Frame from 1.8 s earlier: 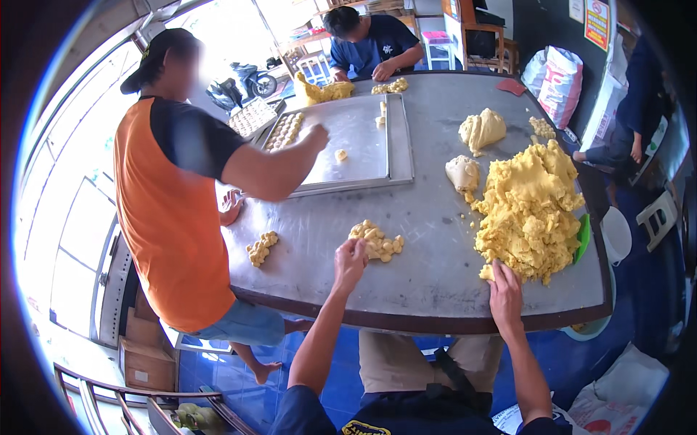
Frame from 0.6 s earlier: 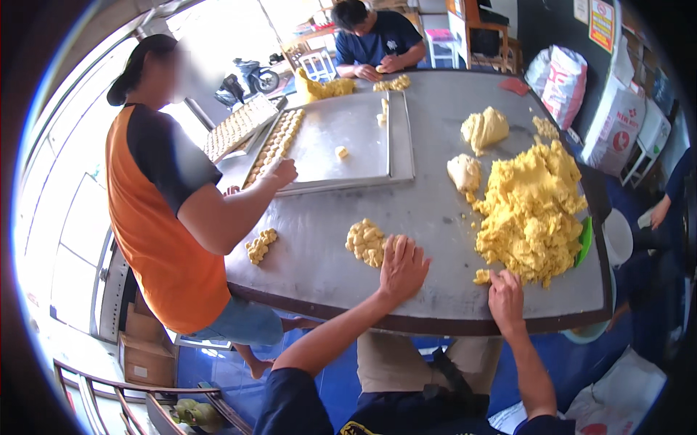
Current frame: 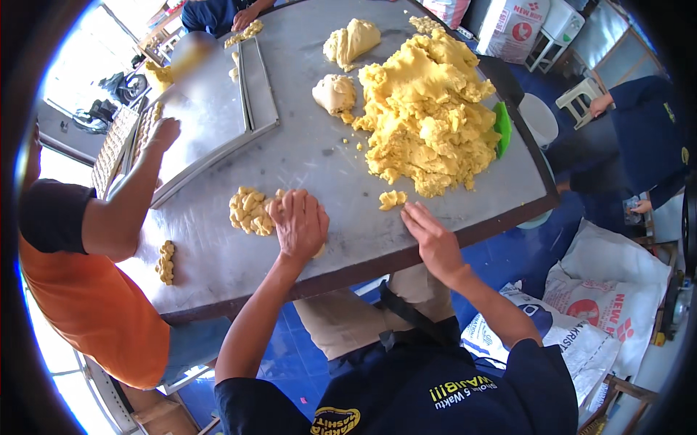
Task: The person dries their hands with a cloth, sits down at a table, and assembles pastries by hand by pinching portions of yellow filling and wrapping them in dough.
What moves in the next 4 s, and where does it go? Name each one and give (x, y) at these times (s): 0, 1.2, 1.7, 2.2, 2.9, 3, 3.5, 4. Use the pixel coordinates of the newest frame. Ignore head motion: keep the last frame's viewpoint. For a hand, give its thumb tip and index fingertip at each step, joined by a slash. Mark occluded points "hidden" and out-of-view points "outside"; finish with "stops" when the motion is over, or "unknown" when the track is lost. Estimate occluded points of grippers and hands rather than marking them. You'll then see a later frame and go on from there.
small dough piece (pastry): (318, 250) (344, 241) (351, 226) (359, 237) (338, 232) (328, 225) (310, 241) (318, 245)
left hand: (321, 209)/(313, 198) (360, 237)/(351, 232) (360, 230)/(352, 221) (370, 234)/(360, 225) (323, 218)/(340, 217) (310, 215)/(329, 216) (318, 233)/(320, 225) (304, 190)/(300, 191)
right hand: (421, 227)/(407, 209) (358, 244)/(349, 231) (352, 242)/(343, 232) (358, 231)/(347, 210) (371, 169)/(371, 146) (375, 177)/(376, 155) (401, 215)/(386, 186) (400, 207)/(396, 177)

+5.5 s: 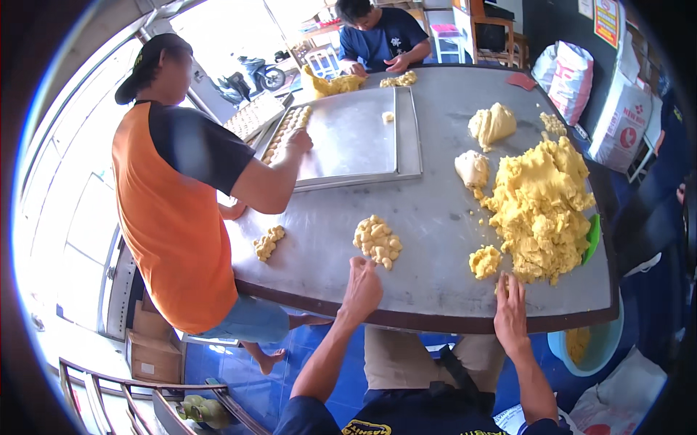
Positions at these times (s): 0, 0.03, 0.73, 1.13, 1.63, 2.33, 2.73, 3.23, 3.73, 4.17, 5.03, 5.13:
small dough piece (pastry): (364, 261) (366, 262) (414, 291) (420, 288) (428, 285) (443, 293) (443, 297) (428, 276) (415, 283) (412, 290) (377, 163) (377, 163)
pinch of yellow filling: hidden hidden hidden (495, 289) (461, 293) hidden hidden hidden hidden hidden hidden hidden
left hand: (372, 273)/(373, 260) (377, 273)/(377, 259) (444, 254)/(437, 240) (430, 257)/(424, 249) (429, 277)/(426, 272) (452, 291)/(445, 281) (453, 296)/(452, 283) (432, 275)/(439, 276) (420, 278)/(419, 275) (429, 242)/(421, 246) (382, 268)/(383, 256) (398, 278)/(401, 267)
right hand: (504, 290)/(503, 271) (505, 289)/(504, 270) (507, 296)/(503, 275) (503, 299)/(491, 287) (462, 299)/(466, 281) (447, 291)/(444, 284) (447, 287)/(451, 266) (491, 274)/(495, 259) (492, 279)/(497, 266) (491, 279)/(496, 266) (494, 276)/(494, 258) (499, 275)/(495, 259)

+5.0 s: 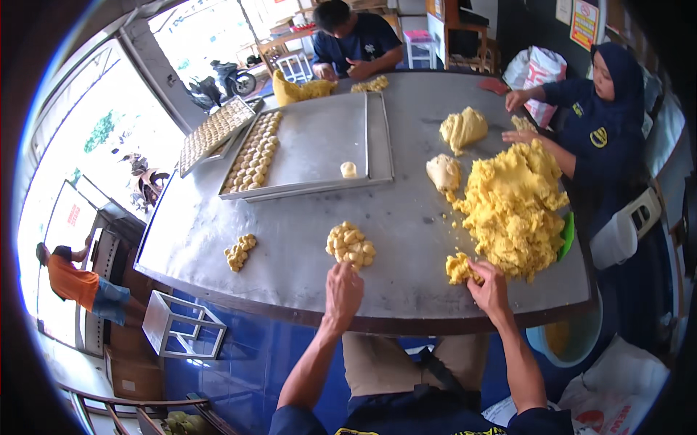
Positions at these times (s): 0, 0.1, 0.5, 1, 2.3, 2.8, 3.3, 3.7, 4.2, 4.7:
small dough piece (pastry): (348, 265) (349, 270) (352, 286) (355, 300) (426, 300) (406, 309) (392, 302) (382, 309) hidden hidden
left hand: (357, 275)/(357, 263) (373, 284)/(376, 273) (410, 256)/(397, 248) (411, 257)/(404, 241) (432, 283)/(429, 278) (433, 294)/(428, 283) (419, 271)/(419, 278) (412, 284)/(411, 280) (396, 257)/(389, 260) (394, 289)/(394, 272)
right hand: (470, 277)/(469, 260) (475, 277)/(471, 261) (482, 288)/(482, 265) (478, 278)/(481, 260) (439, 287)/(438, 274) (425, 291)/(423, 275) (455, 272)/(455, 255) (460, 275)/(462, 260) (467, 275)/(472, 249) (460, 275)/(468, 253)

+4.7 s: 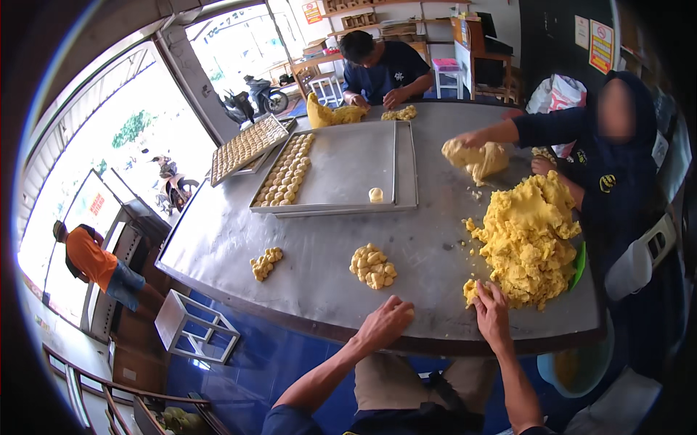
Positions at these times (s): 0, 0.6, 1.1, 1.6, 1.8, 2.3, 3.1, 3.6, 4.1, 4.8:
small dough piece (pastry): hidden hidden hidden hidden hidden (351, 255) (387, 290) (410, 312) (417, 307) (426, 300)
left hand: (408, 310)/(409, 294) (387, 278)/(384, 268) (363, 270)/(362, 262) (362, 264)/(359, 264) (365, 266)/(359, 263) (355, 254)/(352, 251) (412, 312)/(404, 304) (430, 282)/(425, 267) (414, 306)/(410, 295) (428, 294)/(426, 289)
right hand: (472, 300)/(482, 279) (480, 294)/(479, 282) (483, 308)/(486, 287) (478, 302)/(481, 287) (483, 302)/(482, 288) (486, 305)/(487, 290) (490, 302)/(488, 288) (494, 304)/(492, 283) (494, 318)/(488, 302) (471, 310)/(468, 291)

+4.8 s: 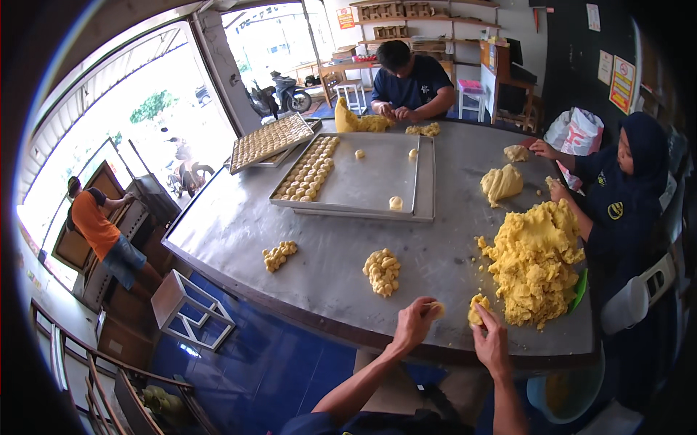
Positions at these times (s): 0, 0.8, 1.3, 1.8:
left hand: (438, 304)/(436, 299) (448, 319)/(444, 307) (450, 313)/(444, 311) (429, 310)/(428, 308)
right hand: (476, 323)/(476, 305) (444, 318)/(441, 307) (463, 310)/(464, 291) (482, 315)/(485, 304)

